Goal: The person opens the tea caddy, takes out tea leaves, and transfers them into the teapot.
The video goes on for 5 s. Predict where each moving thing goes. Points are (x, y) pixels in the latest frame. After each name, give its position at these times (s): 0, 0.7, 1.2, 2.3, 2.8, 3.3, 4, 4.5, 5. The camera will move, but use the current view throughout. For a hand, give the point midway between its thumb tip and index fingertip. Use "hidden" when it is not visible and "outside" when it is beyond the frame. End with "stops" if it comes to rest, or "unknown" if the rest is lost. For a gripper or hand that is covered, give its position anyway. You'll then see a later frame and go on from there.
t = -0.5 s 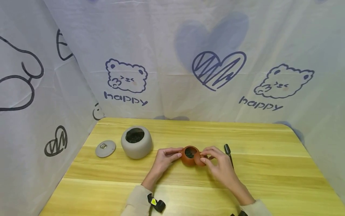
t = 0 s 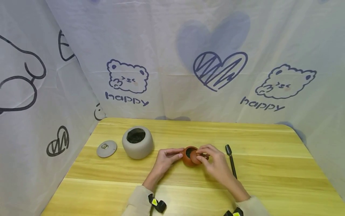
left hand: (182, 150) (182, 150) (182, 150) (181, 149) (174, 143) (158, 135) (121, 126) (107, 131) (106, 139)
right hand: (194, 152) (189, 148) (189, 148) (189, 148) (190, 144) (181, 138) (164, 136) (155, 138) (149, 138)

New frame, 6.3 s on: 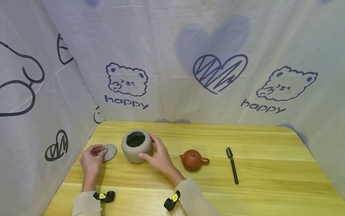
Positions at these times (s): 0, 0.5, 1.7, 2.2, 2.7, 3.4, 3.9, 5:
gray tea caddy lid: (107, 152) (108, 153) (107, 146) (113, 141) (121, 141) (130, 139) (135, 139) (136, 138)
left hand: (107, 146) (107, 145) (106, 137) (111, 132) (120, 131) (129, 129) (134, 129) (135, 129)

